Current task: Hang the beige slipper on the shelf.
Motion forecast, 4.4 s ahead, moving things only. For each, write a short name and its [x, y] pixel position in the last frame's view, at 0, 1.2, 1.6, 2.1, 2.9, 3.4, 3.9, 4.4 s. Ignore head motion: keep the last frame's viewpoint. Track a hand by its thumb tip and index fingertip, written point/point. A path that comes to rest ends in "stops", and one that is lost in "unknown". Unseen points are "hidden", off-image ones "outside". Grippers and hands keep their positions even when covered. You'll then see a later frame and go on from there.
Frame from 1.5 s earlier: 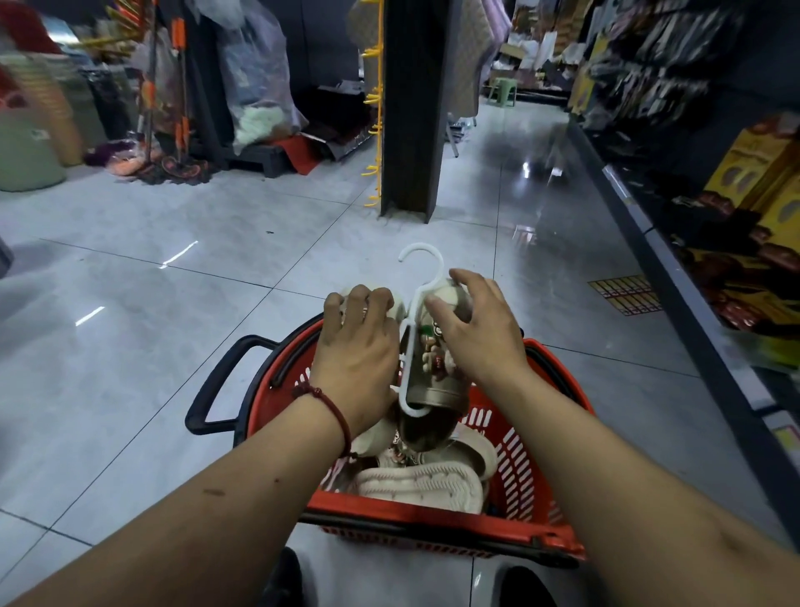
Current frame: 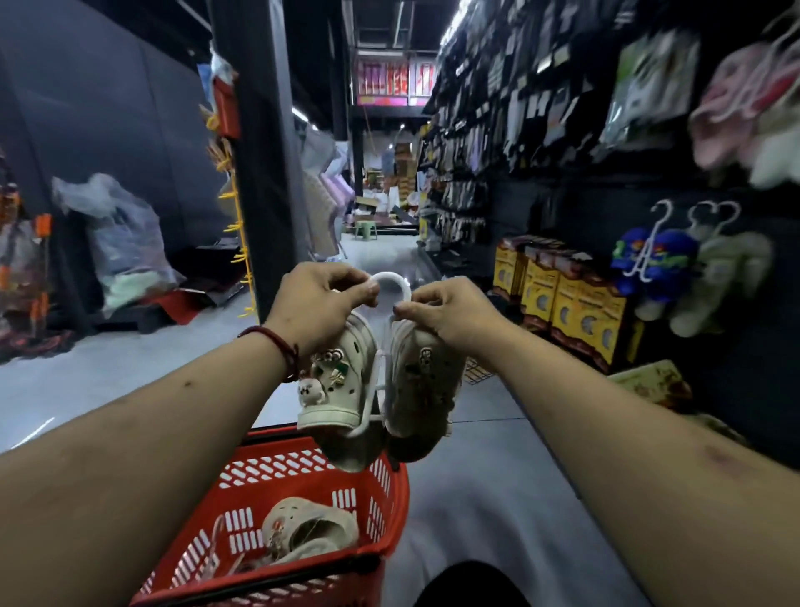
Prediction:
pair of beige slippers on a white hanger: [381, 388] outside outside outside outside outside outside hidden
left hand: [376, 285]/[377, 292] outside outside outside outside outside outside [514, 398]/[493, 355]
right hand: [397, 308]/[397, 320] outside outside outside outside outside outside [539, 380]/[562, 345]

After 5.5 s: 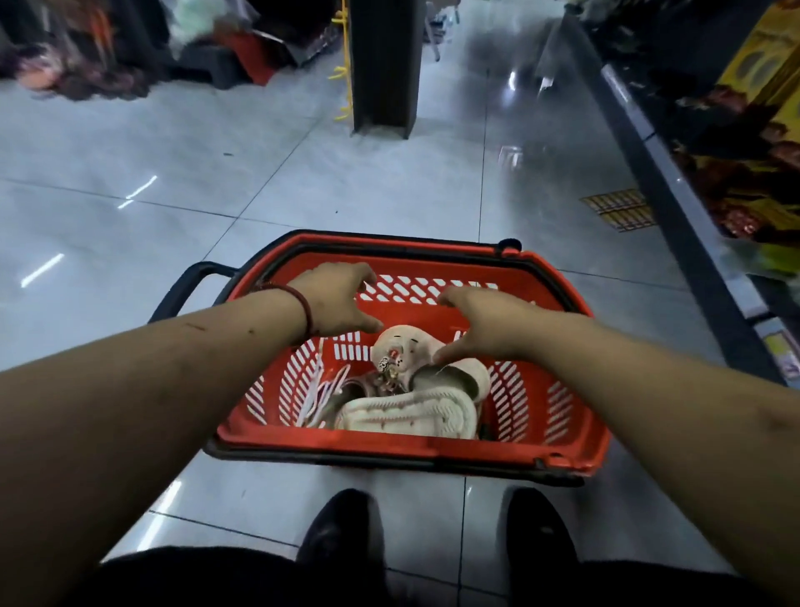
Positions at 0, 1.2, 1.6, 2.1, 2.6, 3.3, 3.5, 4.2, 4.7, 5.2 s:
white plastic shoe hanger: [319, 394] [326, 381] [325, 353] [397, 290] [427, 262] [436, 300] [453, 326] [456, 336] [460, 348] [469, 356]
beige slipper with charms: [408, 415] [408, 415] [408, 415] [408, 415] [408, 415] [408, 415] [408, 415] [406, 423] [419, 416] [342, 407]
left hand: [386, 327]/[374, 279] [330, 398]/[320, 372] [316, 346]/[331, 344] [392, 280]/[363, 251] [472, 272]/[443, 280] [413, 275]/[420, 282] [396, 343]/[386, 357] [404, 420]/[396, 419] [414, 404]/[385, 412] [378, 400]/[354, 377]
right hand: [431, 362]/[438, 295] [403, 414]/[390, 374] [397, 402]/[387, 359] [401, 316]/[411, 308] [417, 309]/[413, 317] [425, 307]/[449, 315] [446, 334]/[480, 327] [452, 346]/[474, 341] [453, 356]/[472, 349] [447, 335]/[481, 348]

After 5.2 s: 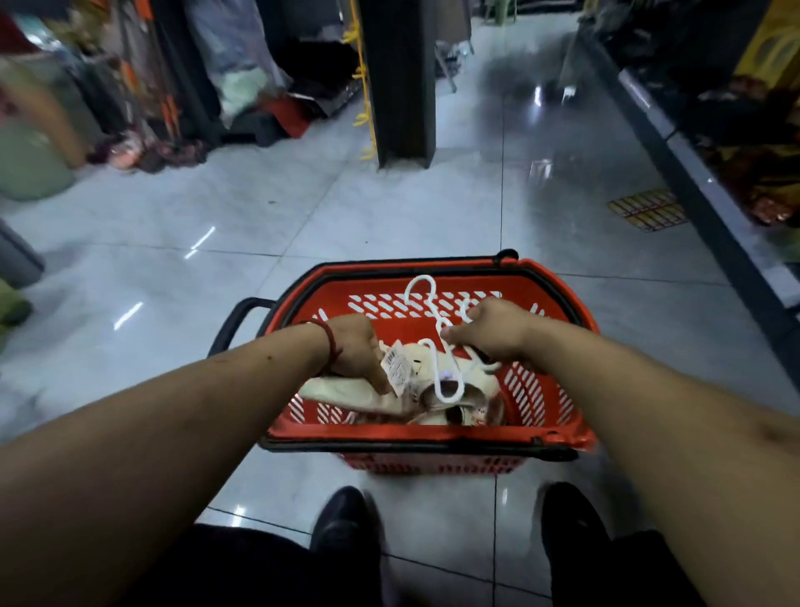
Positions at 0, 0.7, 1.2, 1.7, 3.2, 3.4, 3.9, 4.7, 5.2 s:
white plastic shoe hanger: [446, 340] [412, 282] [387, 278] [406, 276] [400, 276] [391, 278] [364, 280] [355, 304] [367, 309]
beige slipper with charms: [356, 392] [358, 264] [339, 266] [366, 270] [364, 305] [360, 303] [333, 310] [311, 329] [316, 325]
beige slipper with charms: [444, 373] [444, 373] [444, 373] [444, 373] [444, 373] [444, 373] [444, 373] [413, 395] [417, 411]
left hand: [391, 391]/[372, 374] [370, 306]/[372, 307] [358, 294]/[346, 299] [373, 299]/[352, 310] [373, 320]/[347, 298] [385, 287]/[348, 285] [378, 298]/[349, 265] [356, 328]/[341, 287] [367, 329]/[353, 290]
right hand: [445, 332]/[472, 340] [409, 273]/[409, 286] [388, 276]/[376, 284] [407, 282]/[404, 275] [393, 272]/[397, 269] [392, 279]/[393, 276] [365, 280]/[363, 281] [402, 360]/[417, 352] [378, 387]/[423, 338]

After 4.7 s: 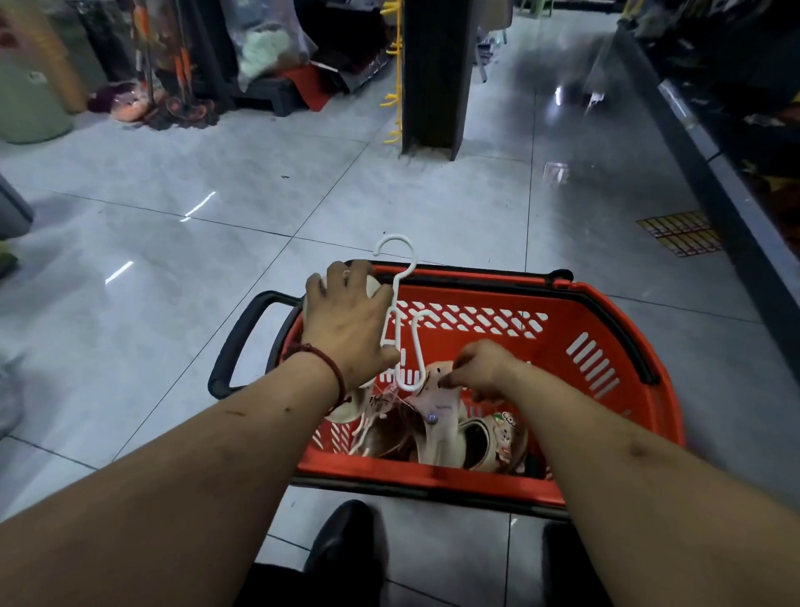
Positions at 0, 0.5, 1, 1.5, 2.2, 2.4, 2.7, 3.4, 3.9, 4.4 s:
white plastic shoe hanger: [398, 319] [406, 323] [427, 329] [455, 320] [438, 290] [436, 294] [466, 320] [498, 345] [627, 338] outside
beige slipper with charms: [352, 348] [352, 340] [385, 374] [416, 381] [407, 337] [407, 340] [424, 349] [462, 373] [612, 429] hidden
beige slipper with charms: [438, 415] [434, 423] [497, 354] [540, 324] [508, 329] [499, 332] [528, 364] [566, 391] outside hidden
left hand: [397, 347]/[383, 297] [405, 346]/[391, 299] [433, 362]/[412, 305] [470, 360]/[439, 298] [454, 321]/[427, 272] [448, 331]/[427, 279] [466, 354]/[455, 295] [527, 320]/[510, 307] [686, 314]/[654, 283] unknown
right hand: [440, 384]/[455, 375] [404, 405]/[455, 356] [504, 371]/[527, 327] [533, 365]/[564, 269] [517, 386]/[539, 284] [514, 377]/[535, 276] [513, 300]/[518, 247] [509, 285]/[510, 302] [646, 240]/[655, 284] unknown

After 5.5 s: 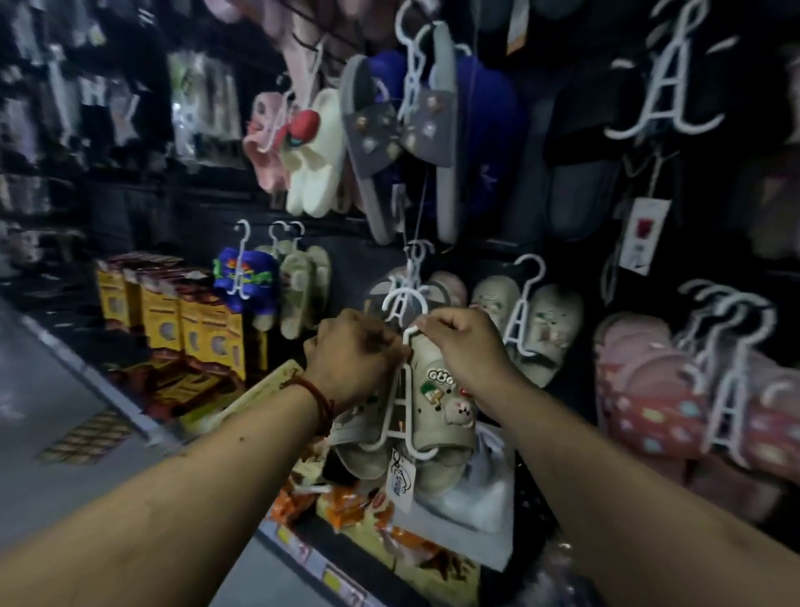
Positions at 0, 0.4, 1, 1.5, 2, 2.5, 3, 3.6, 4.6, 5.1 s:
white plastic shoe hanger: [402, 388] [477, 343] [504, 325] [514, 319] [519, 316] [519, 316] hidden hidden hidden hidden
beige slipper with charms: [362, 419] [446, 360] [479, 331] [485, 336] [495, 324] [477, 344] hidden hidden hidden hidden
beige slipper with charms: [441, 413] [519, 365] [536, 342] [539, 344] [549, 337] [541, 360] hidden hidden hidden hidden
left hand: [410, 345]/[403, 354] [484, 309]/[484, 321] [509, 302]/[508, 306] [522, 293]/[515, 299] [497, 325]/[484, 299] [337, 383]/[321, 338] outside unknown
right hand: [419, 313]/[416, 335] [496, 279]/[497, 304] [526, 282]/[519, 293] [533, 277]/[530, 290] [522, 326]/[525, 305] [351, 379]/[363, 332] outside outside outside unknown

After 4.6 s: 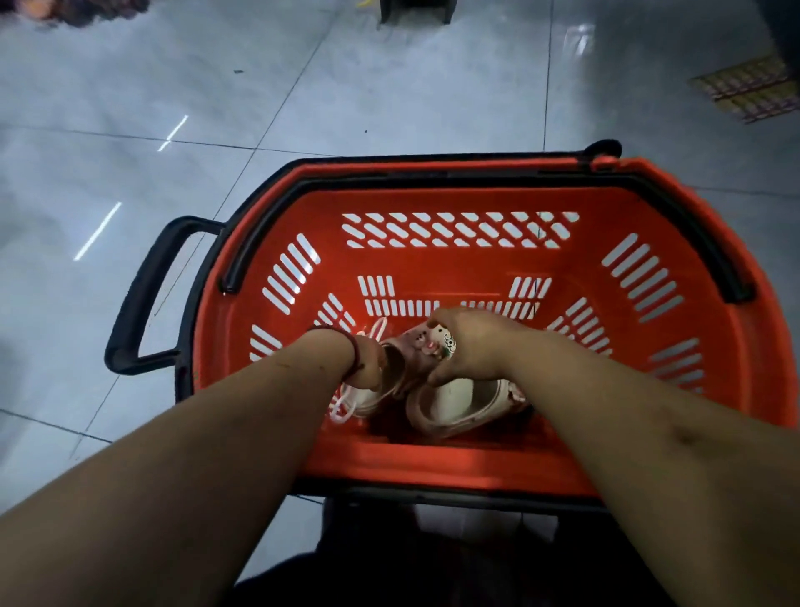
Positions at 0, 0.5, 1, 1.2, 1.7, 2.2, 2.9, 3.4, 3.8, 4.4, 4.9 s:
white plastic shoe hanger: [356, 375] [362, 325] [507, 335] [515, 286] [419, 235] [497, 285] [490, 370] [504, 328] [508, 426] [442, 266] [510, 137]
beige slipper with charms: [398, 365] [398, 365] [398, 365] [398, 365] [398, 365] [398, 365] [410, 364] [377, 323] [368, 281] [370, 197] [402, 198]
beige slipper with charms: [465, 403] [465, 403] [465, 403] [465, 403] [465, 403] [465, 403] [465, 403] [490, 403] [490, 409] [488, 424] [391, 424]
left hand: [372, 381]/[376, 369] [347, 310]/[359, 321] [484, 274]/[505, 286] [463, 219]/[465, 183] [460, 225]/[460, 242] [480, 296]/[467, 317] [398, 347]/[409, 325] [393, 307]/[372, 252] [314, 245]/[303, 198] [324, 218]/[309, 104] [372, 230]/[341, 64]
right hand: [426, 383]/[425, 323] [408, 368]/[418, 307] [511, 330]/[511, 322] [516, 297]/[516, 295] [435, 324]/[428, 276] [458, 269]/[474, 288] [470, 371]/[487, 368] [468, 300]/[487, 338] [440, 362]/[488, 391] [412, 247]/[435, 262] [496, 76]/[487, 144]

